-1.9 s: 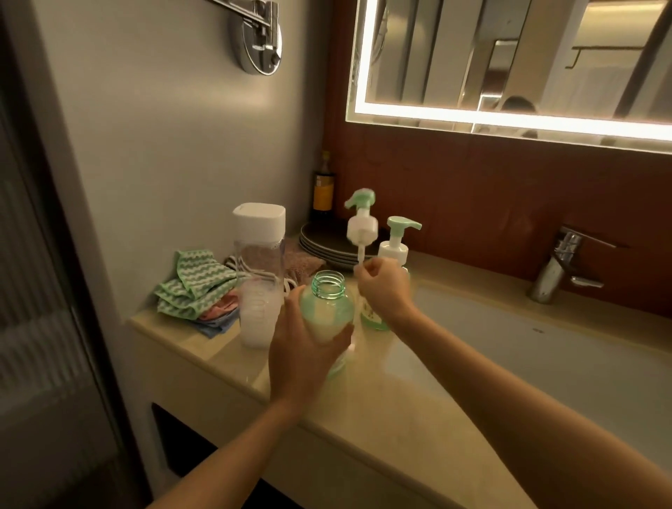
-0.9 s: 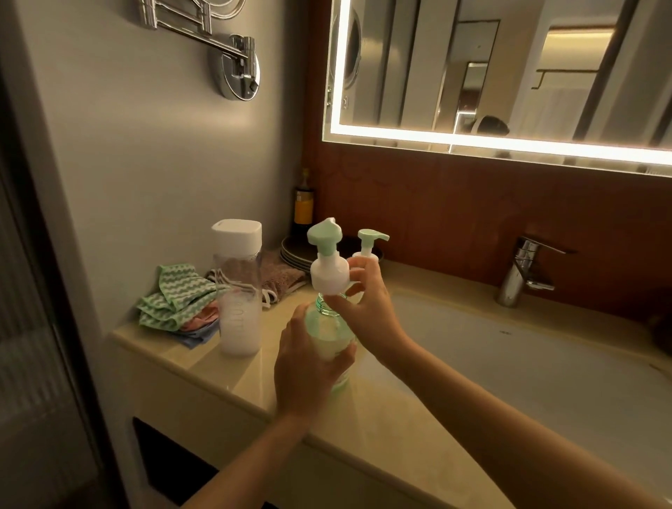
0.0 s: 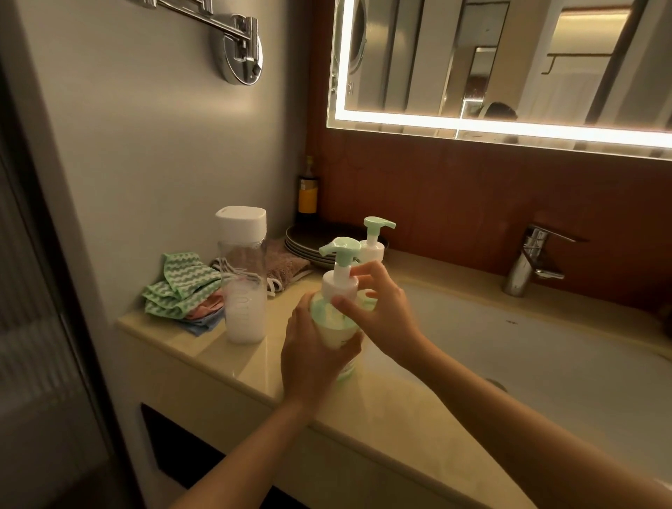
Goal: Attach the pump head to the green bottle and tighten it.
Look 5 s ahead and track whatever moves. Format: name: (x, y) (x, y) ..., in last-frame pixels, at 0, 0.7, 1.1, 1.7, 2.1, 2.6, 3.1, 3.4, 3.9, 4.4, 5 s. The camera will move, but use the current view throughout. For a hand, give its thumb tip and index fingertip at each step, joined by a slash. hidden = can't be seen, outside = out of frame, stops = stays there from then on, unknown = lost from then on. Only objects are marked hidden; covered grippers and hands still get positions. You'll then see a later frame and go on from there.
right hand: (329, 293)/(347, 272) (323, 280)/(340, 260) (322, 283)/(351, 266) (332, 277)/(337, 258) (328, 283)/(340, 256) (326, 288)/(333, 263) (328, 292)/(332, 268) (334, 281)/(353, 267) (333, 286)/(350, 260) (327, 289)/(338, 261) (323, 279)/(323, 271)

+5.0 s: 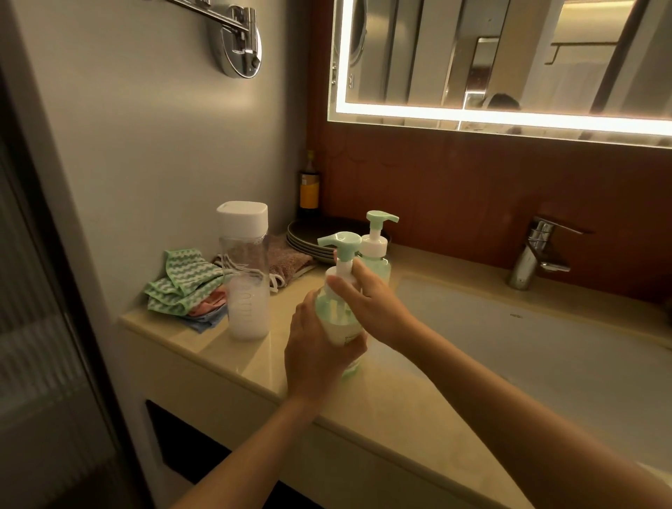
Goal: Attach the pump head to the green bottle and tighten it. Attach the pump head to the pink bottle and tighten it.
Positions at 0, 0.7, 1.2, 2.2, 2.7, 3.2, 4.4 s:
left hand: (366, 333)/(318, 287) (369, 333)/(320, 289) (367, 337)/(320, 289) (500, 337)/(480, 321) outside outside outside
right hand: (326, 274)/(326, 266) (339, 278)/(338, 270) (337, 272)/(333, 273) (523, 331)/(526, 303) outside outside outside

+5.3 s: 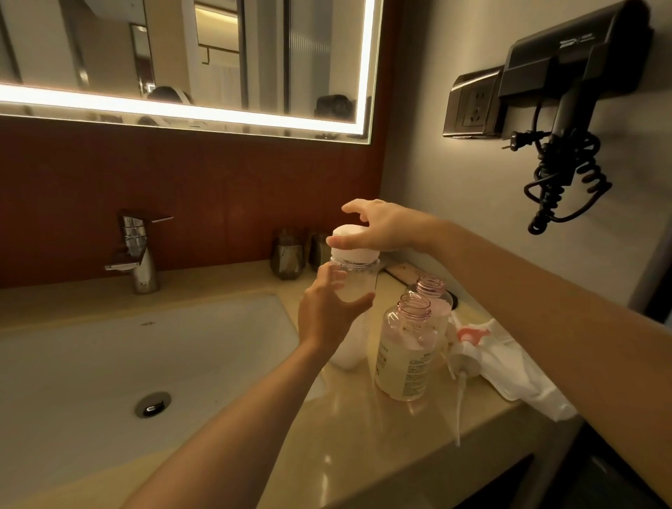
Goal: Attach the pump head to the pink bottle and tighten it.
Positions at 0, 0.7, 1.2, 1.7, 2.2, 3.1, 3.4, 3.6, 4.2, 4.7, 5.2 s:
pink and white pump head: (466, 353) (466, 353) (466, 353) (466, 353) (466, 353) (469, 357) (491, 294) (507, 241) (418, 300) (412, 311) (412, 311)
pink soap bottle: (406, 351) (406, 351) (406, 351) (406, 351) (406, 351) (407, 344) (404, 355) (402, 362) (400, 368) stops
left hand: (375, 291)/(340, 265) (375, 292)/(339, 264) (376, 293)/(340, 264) (376, 293)/(340, 261) (379, 301)/(341, 263) (439, 352)/(401, 303) (437, 371)/(395, 312) (436, 381)/(392, 316) (435, 382)/(388, 317) stops
right hand: (330, 241)/(340, 208) (325, 240)/(351, 214) (327, 244)/(345, 218) (333, 252)/(331, 224) (328, 218)/(355, 230) (449, 339)/(458, 347) (475, 277)/(480, 295) (497, 224)/(486, 243) (401, 316)/(414, 289) (402, 308)/(424, 299) (412, 307)/(407, 298)

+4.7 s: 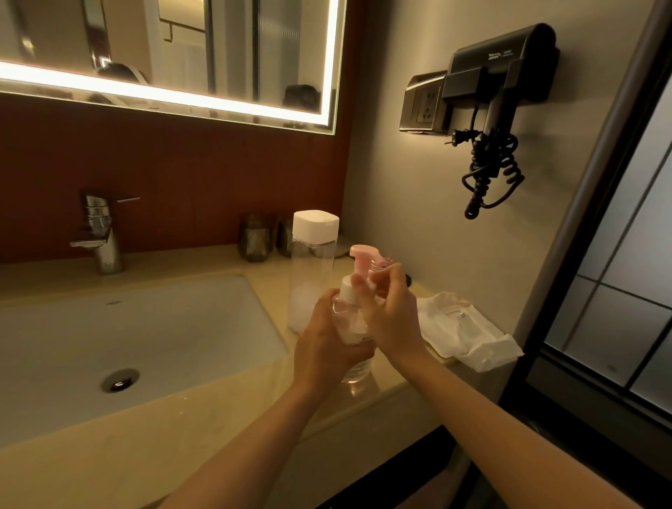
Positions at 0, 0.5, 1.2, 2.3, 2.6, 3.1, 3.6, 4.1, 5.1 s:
pink and white pump head: (358, 276) (358, 277) (359, 274) (360, 276) (360, 276) (360, 276) (359, 276) (344, 266) (343, 250)
pink soap bottle: (353, 334) (354, 334) (355, 334) (353, 333) (354, 334) (354, 333) (354, 334) (340, 320) (334, 292)
left hand: (380, 340)/(340, 286) (379, 340)/(341, 286) (379, 340)/(340, 285) (381, 341)/(340, 287) (382, 340)/(342, 286) (382, 339)/(342, 285) (380, 339)/(341, 287) (364, 323)/(332, 271) (381, 303)/(362, 270)
right hand: (351, 277)/(371, 270) (360, 276)/(358, 270) (338, 274)/(354, 255) (352, 281)/(352, 272) (343, 280)/(365, 267) (340, 283)/(366, 265) (349, 288)/(370, 268) (419, 281)/(416, 290) (383, 296)/(384, 293)

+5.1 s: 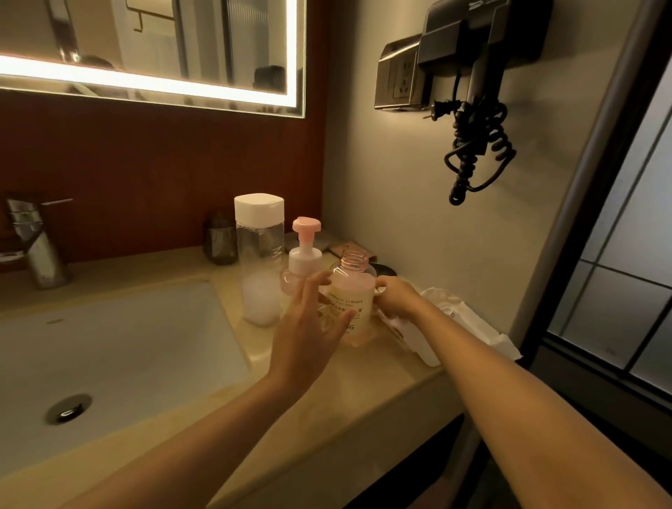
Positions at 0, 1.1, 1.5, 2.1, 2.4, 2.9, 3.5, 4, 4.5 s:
pink and white pump head: (380, 296) (387, 240) (421, 177) (380, 241) (365, 256) (355, 269) (355, 276) stops
pink soap bottle: (353, 300) (351, 340) stops
left hand: (354, 310)/(331, 271) (374, 331)/(340, 290) (375, 337)/(334, 290) (379, 339)/(332, 292) stops
right hand: (363, 297)/(364, 292) (391, 245)/(390, 240) (416, 192)/(426, 180) (372, 262)/(393, 237) (354, 280)/(376, 250) (347, 291)/(367, 264) (358, 277)/(348, 263) (355, 276)/(344, 272) (352, 273)/(348, 265)

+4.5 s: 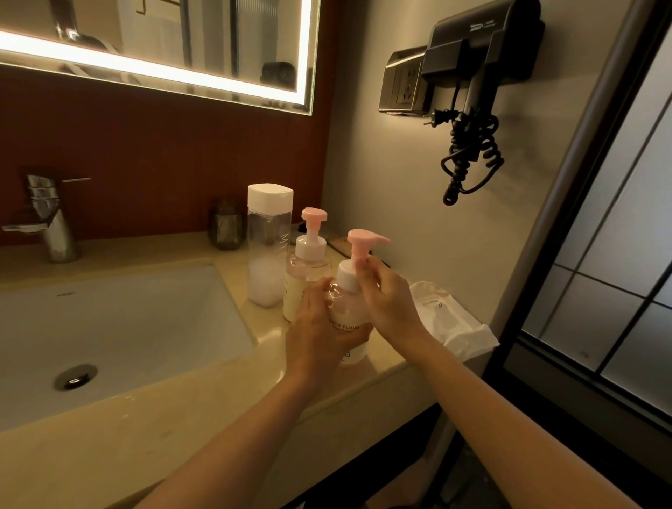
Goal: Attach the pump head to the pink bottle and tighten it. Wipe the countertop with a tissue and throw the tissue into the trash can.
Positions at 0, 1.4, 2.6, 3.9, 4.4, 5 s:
pink and white pump head: (356, 262) (355, 263) (351, 261) (338, 247) stops
pink soap bottle: (350, 320) (349, 321) (344, 319) (334, 290) stops
white tissue: (444, 316) (444, 316) (444, 316) (412, 308) (414, 313) (307, 378)
left hand: (372, 323)/(332, 277) (371, 324)/(331, 278) (365, 323)/(325, 276) (347, 314)/(296, 245) (355, 285)/(309, 233) (303, 364)/(310, 355)
right hand: (354, 259)/(350, 253) (347, 260)/(343, 251) (336, 278)/(347, 252) (415, 308)/(418, 306) (410, 275)/(408, 281) (333, 291)/(329, 299)

